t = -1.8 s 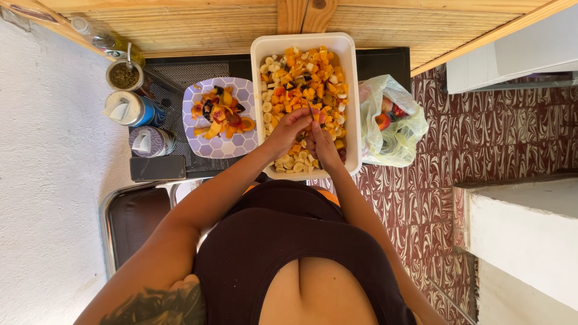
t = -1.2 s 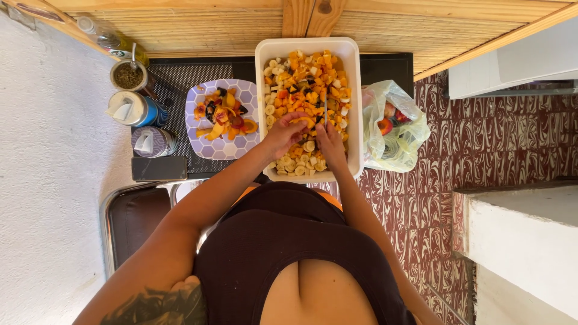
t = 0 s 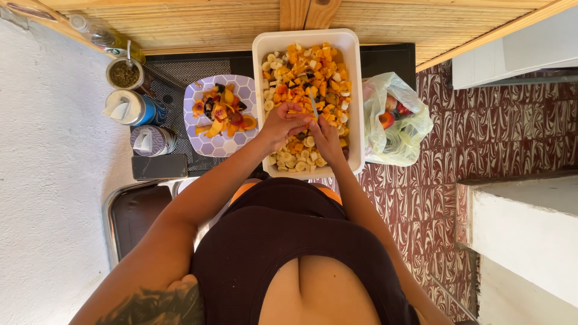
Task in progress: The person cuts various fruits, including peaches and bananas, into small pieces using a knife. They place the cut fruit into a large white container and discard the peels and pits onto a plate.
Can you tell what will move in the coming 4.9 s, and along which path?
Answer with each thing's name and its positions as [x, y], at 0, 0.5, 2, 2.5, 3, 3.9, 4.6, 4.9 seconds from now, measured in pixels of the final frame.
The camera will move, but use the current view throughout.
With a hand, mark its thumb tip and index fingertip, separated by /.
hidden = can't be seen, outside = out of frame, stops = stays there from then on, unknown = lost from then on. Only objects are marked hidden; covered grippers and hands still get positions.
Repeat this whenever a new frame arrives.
small kitchen knife: [315, 112] [312, 120] [311, 123] [335, 112] [303, 110] [338, 114] [309, 111] [257, 111]
whole red peach: [386, 120] [386, 120] [395, 125] [307, 107] [275, 116] [306, 122] [292, 124] [250, 130]
left hand: [308, 118]/[303, 109] [310, 121]/[302, 113] [390, 139]/[406, 121] [307, 93]/[318, 96] [292, 142]/[291, 96] [316, 144]/[311, 100] [291, 146]/[288, 107] [234, 126]/[249, 110]
right hand: [313, 119]/[310, 126] [315, 118]/[307, 140] [314, 140]/[315, 143] [335, 117]/[327, 132] [299, 123]/[297, 132] [328, 131]/[325, 133] [293, 152]/[313, 130] [252, 156]/[272, 120]

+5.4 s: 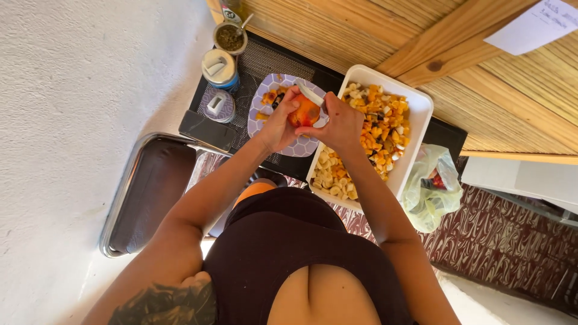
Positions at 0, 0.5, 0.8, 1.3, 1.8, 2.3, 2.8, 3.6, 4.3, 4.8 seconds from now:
small kitchen knife: [316, 99] [305, 106] [297, 107] [295, 102] [302, 108] [303, 102] [311, 98] [316, 98] [319, 103] [308, 96]
whole red peach: [304, 111] [292, 102] [282, 102] [287, 117] [294, 116] [296, 109] [306, 100] [305, 108] [308, 109] [302, 109]
left hand: [297, 103]/[304, 95] [286, 95]/[286, 87] [277, 95]/[275, 90] [284, 100]/[292, 112] [296, 96]/[304, 104] [290, 96]/[303, 103] [291, 95]/[294, 91] [308, 108]/[297, 96] [307, 104]/[306, 91] [311, 111]/[304, 93]
right hand: [294, 133]/[327, 114] [292, 114]/[309, 124] [298, 112]/[306, 136] [283, 141]/[303, 115] [291, 134]/[308, 113] [303, 112]/[309, 111] [309, 110]/[309, 107] [307, 114]/[318, 113] [321, 109]/[312, 122] [293, 127]/[318, 119]

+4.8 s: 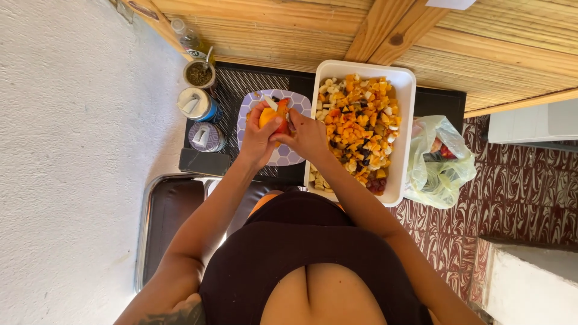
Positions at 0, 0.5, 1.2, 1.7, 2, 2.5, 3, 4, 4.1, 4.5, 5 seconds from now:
whole red peach: [273, 121] [270, 115] [269, 116] [274, 114] [272, 116] [276, 114] [269, 110] [261, 113] [260, 111] [262, 123] [268, 125]
left hand: [281, 120]/[271, 105] [276, 108]/[262, 101] [281, 105]/[268, 103] [285, 117]/[274, 102] [286, 117]/[272, 106] [269, 109]/[270, 100] [263, 109]/[259, 102] [250, 103]/[261, 105] [248, 104]/[259, 106] [254, 109]/[265, 109] [263, 112]/[269, 109]
right hand: [269, 140]/[293, 126] [275, 124]/[288, 127] [277, 126]/[288, 116] [285, 114]/[293, 113] [288, 112]/[288, 117] [274, 132]/[292, 119] [274, 123]/[289, 126] [271, 119]/[284, 132] [278, 108]/[283, 133] [265, 129]/[278, 123] [264, 138]/[278, 118]

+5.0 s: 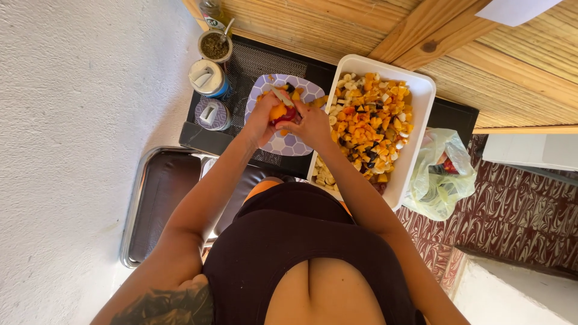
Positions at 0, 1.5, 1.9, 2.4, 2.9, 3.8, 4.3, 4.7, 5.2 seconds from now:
small kitchen knife: [287, 101] [290, 102] [294, 97] [289, 99] [286, 103] [279, 106] [275, 117] [281, 101] [283, 104]
whole red peach: [282, 113] [269, 112] [273, 113] [272, 112] [278, 116] [280, 111] [272, 104] [267, 109] [277, 113]
left hand: [279, 98]/[286, 96] [266, 92]/[278, 100] [271, 93]/[283, 103] [272, 94]/[281, 106] [281, 94]/[286, 100] [274, 92]/[287, 96] [259, 88]/[281, 93] [256, 90]/[266, 99] [270, 99]/[273, 102]
right hand: [276, 126]/[293, 106] [294, 100]/[299, 126] [298, 91]/[303, 122] [285, 110]/[290, 112] [271, 132]/[286, 104] [277, 126]/[299, 117] [281, 116]/[297, 128] [280, 107]/[288, 113] [270, 125]/[289, 112]

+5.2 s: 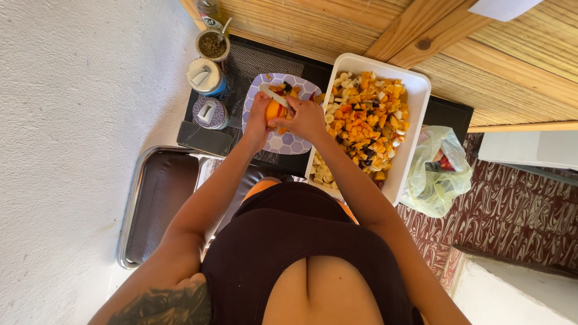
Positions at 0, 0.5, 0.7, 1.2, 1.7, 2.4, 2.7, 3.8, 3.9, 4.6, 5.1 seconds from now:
small kitchen knife: [281, 101] [278, 102] [275, 109] [280, 97] [281, 98] [273, 109] [273, 113] [332, 110] [347, 117] [372, 129] [369, 129]
whole red peach: [275, 110] [276, 111] [276, 105] [267, 110] [275, 111] [272, 111] [269, 110] [323, 118] [341, 127] [375, 140] [379, 138]
left hand: [268, 96]/[271, 99] [268, 91]/[273, 97] [268, 92]/[276, 100] [254, 89]/[278, 100] [265, 88]/[287, 91] [273, 89]/[283, 92] [269, 93]/[279, 95] [329, 135]/[324, 112] [344, 147]/[347, 118] [380, 156]/[379, 133] [387, 146]/[381, 130]
right hand: [268, 123]/[287, 109] [272, 121]/[289, 106] [275, 116]/[293, 118] [271, 125]/[284, 109] [267, 124]/[286, 110] [269, 123]/[286, 114] [270, 119]/[288, 119] [310, 144]/[337, 126] [333, 143]/[355, 129] [364, 152]/[372, 150] [360, 146]/[373, 145]

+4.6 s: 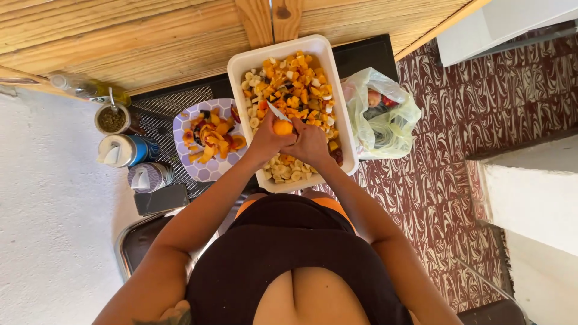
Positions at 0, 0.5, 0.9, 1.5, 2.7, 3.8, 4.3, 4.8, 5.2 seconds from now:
small kitchen knife: [281, 116] [282, 116] [296, 114] hidden [355, 163] [299, 130] [303, 125] [308, 112] [304, 124]
whole red peach: [283, 127] [289, 122] [308, 122] [290, 119] hidden [292, 165] stops
left hand: [296, 139]/[286, 117] [300, 125]/[289, 113] [310, 121]/[302, 117] [299, 113]/[282, 116] [331, 106]/[328, 106] [298, 127]/[295, 116] [303, 128]/[299, 121] [298, 120]/[297, 117] [294, 122]/[290, 119]
right hand: [286, 141]/[294, 133] [280, 137]/[297, 127] [294, 140]/[308, 135] [303, 127]/[305, 152] [342, 130]/[349, 145] [298, 121]/[314, 143] [308, 113]/[321, 139] [304, 121]/[312, 128] [306, 115]/[312, 138]

